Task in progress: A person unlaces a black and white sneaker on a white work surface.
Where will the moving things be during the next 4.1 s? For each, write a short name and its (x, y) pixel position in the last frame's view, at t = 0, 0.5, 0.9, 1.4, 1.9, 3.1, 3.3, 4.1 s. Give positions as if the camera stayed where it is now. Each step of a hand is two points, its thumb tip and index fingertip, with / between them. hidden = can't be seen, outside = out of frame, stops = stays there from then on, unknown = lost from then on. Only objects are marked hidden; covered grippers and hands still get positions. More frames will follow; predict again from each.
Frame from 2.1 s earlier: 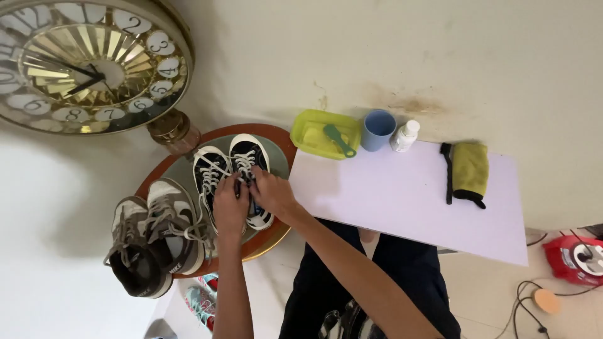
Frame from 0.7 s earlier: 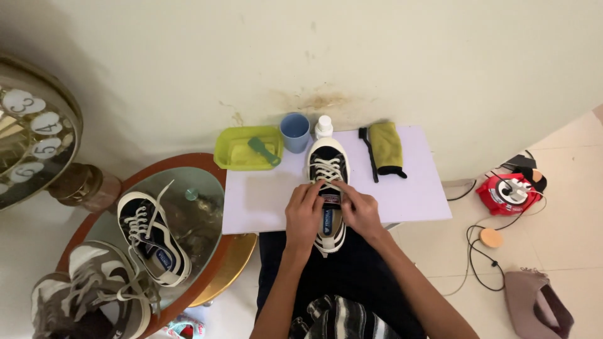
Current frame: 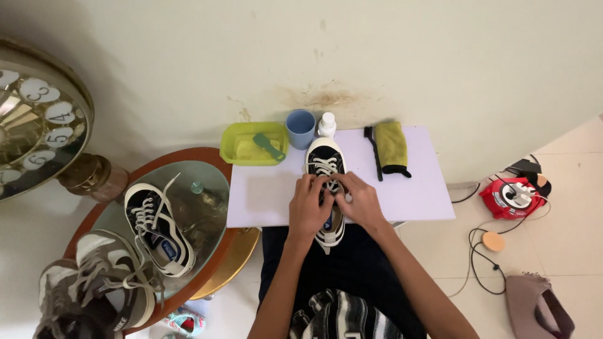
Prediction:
black and white sneaker: (326, 193) (325, 193) (325, 192) (327, 186) (328, 178) stops
white shoelace: (325, 169) (326, 171) (324, 170) (327, 165) (326, 156) (328, 160) stops
small white bottle: (327, 125) (327, 125) (327, 124) (355, 124) stops
left hand: (328, 189)/(329, 185) (322, 190)/(325, 181) (321, 183)/(326, 180) (317, 172)/(324, 170) (325, 164)/(327, 163) (335, 178)/(332, 175) (335, 172)/(331, 175) (325, 168)/(325, 171)
right hand: (339, 189)/(330, 176) (341, 152)/(338, 140) (324, 126)/(332, 115) (352, 125)/(362, 115) (339, 159)/(333, 149) (343, 180)/(334, 165) (343, 178)/(332, 166) (337, 181)/(335, 163)

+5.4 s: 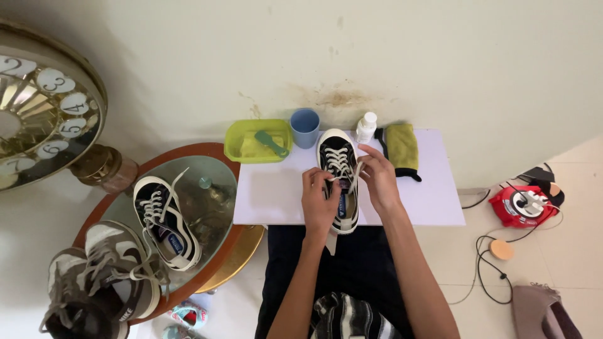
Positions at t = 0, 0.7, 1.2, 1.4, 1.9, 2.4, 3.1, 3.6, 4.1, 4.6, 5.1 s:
left hand: (335, 179)/(331, 181) (309, 169)/(310, 166) (345, 177)/(344, 174) (320, 169)/(323, 167) (322, 174)/(314, 157) (328, 183)/(318, 166) (328, 183)/(319, 175) (326, 183)/(318, 177) (327, 181)/(325, 179) (330, 183)/(325, 177) (337, 185)/(332, 179)
right hand: (364, 159)/(359, 148) (348, 174)/(348, 163) (352, 171)/(351, 167) (356, 171)/(355, 167) (348, 175)/(343, 167) (337, 183)/(337, 179) (336, 178)/(333, 179) (333, 178)/(333, 176) (339, 175)/(336, 179) (360, 167)/(357, 174) (364, 162)/(361, 169)

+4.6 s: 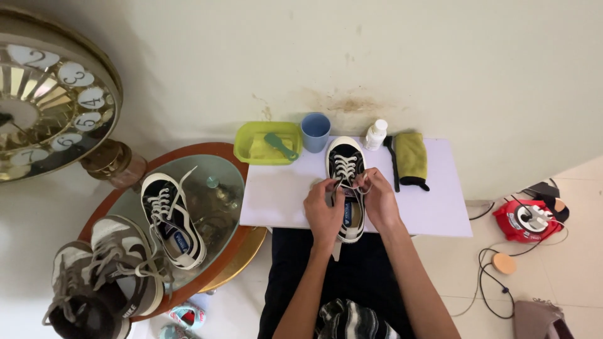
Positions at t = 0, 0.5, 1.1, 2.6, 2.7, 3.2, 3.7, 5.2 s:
left hand: (339, 187)/(336, 181) (347, 189)/(342, 183) (350, 183)/(347, 179) (337, 184)/(326, 179) (337, 183)/(327, 173) (334, 191)/(346, 175) (335, 190)/(342, 195) (346, 192)/(346, 190)
right hand: (370, 172)/(367, 179) (374, 167)/(371, 175) (372, 167)/(367, 172) (390, 167)/(386, 172) (385, 169)/(379, 171) (354, 188)/(349, 170) (363, 185)/(359, 169) (363, 186)/(357, 167)

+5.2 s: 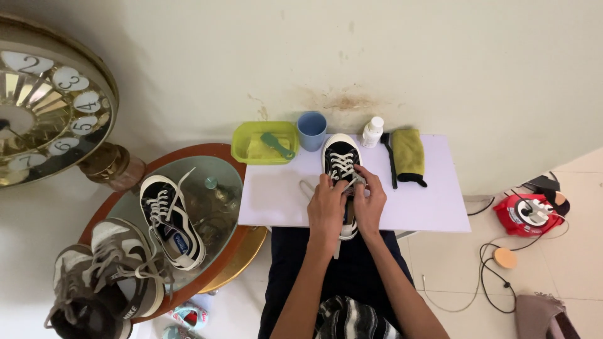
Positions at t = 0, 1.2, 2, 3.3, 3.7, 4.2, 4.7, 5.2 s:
left hand: (343, 191)/(343, 189) (330, 183)/(332, 169) (330, 185)/(329, 173) (333, 185)/(331, 164) (339, 177)/(340, 168) (344, 191)/(341, 187) (351, 201)/(345, 209) (344, 185)/(341, 177)
right hand: (360, 184)/(354, 166) (344, 178)/(345, 177) (346, 174)/(345, 170) (355, 168)/(361, 152) (352, 174)/(347, 158) (359, 176)/(347, 164) stops

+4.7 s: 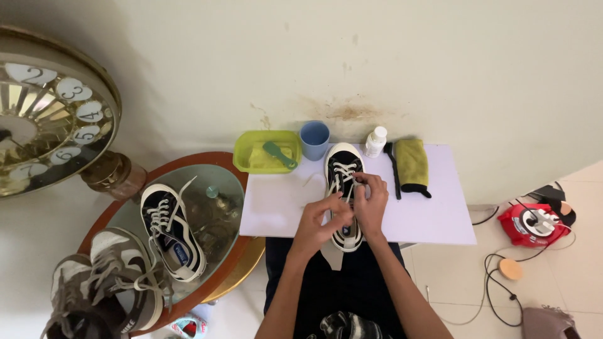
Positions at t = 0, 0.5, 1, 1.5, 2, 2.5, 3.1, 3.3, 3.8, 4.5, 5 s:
left hand: (354, 214)/(348, 222) (346, 197)/(344, 188) (345, 191)/(344, 197) (335, 198)/(325, 177) (332, 194)/(327, 180) (332, 195)/(330, 182) (331, 195)/(328, 180) (332, 196)/(329, 180) (331, 197)/(318, 177) (328, 194)/(325, 172) (339, 191)/(344, 170)
right hand: (362, 187)/(352, 177) (360, 187)/(352, 175) (361, 188)/(355, 177) (345, 189)/(344, 178) (367, 170)/(362, 169) (341, 184)/(339, 179) (412, 160)/(408, 163) (371, 170)/(373, 163) (347, 178)/(347, 177) (366, 171)/(384, 161) (359, 179)/(353, 156)

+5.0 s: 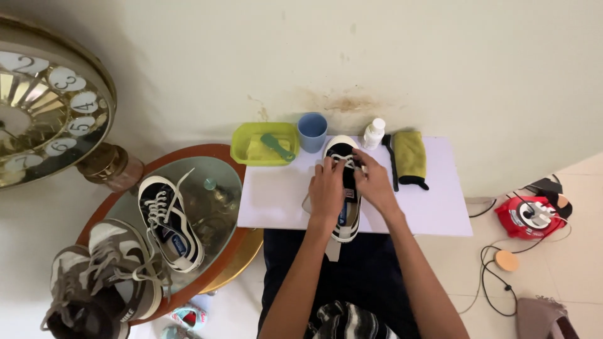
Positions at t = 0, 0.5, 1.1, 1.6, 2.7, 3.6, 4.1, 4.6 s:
left hand: (338, 184)/(343, 163) (343, 168)/(338, 169) (348, 187)/(339, 194) (351, 223)/(339, 241) (345, 191)/(348, 195) (330, 193)/(308, 164) (328, 179)/(316, 162) (331, 180)/(328, 164)
right hand: (358, 172)/(352, 149) (350, 180)/(349, 158) (355, 178)/(351, 161) (354, 179)/(351, 162) (356, 180)/(353, 162) (348, 178)/(342, 170) (357, 164)/(353, 164) (346, 164)/(345, 157)

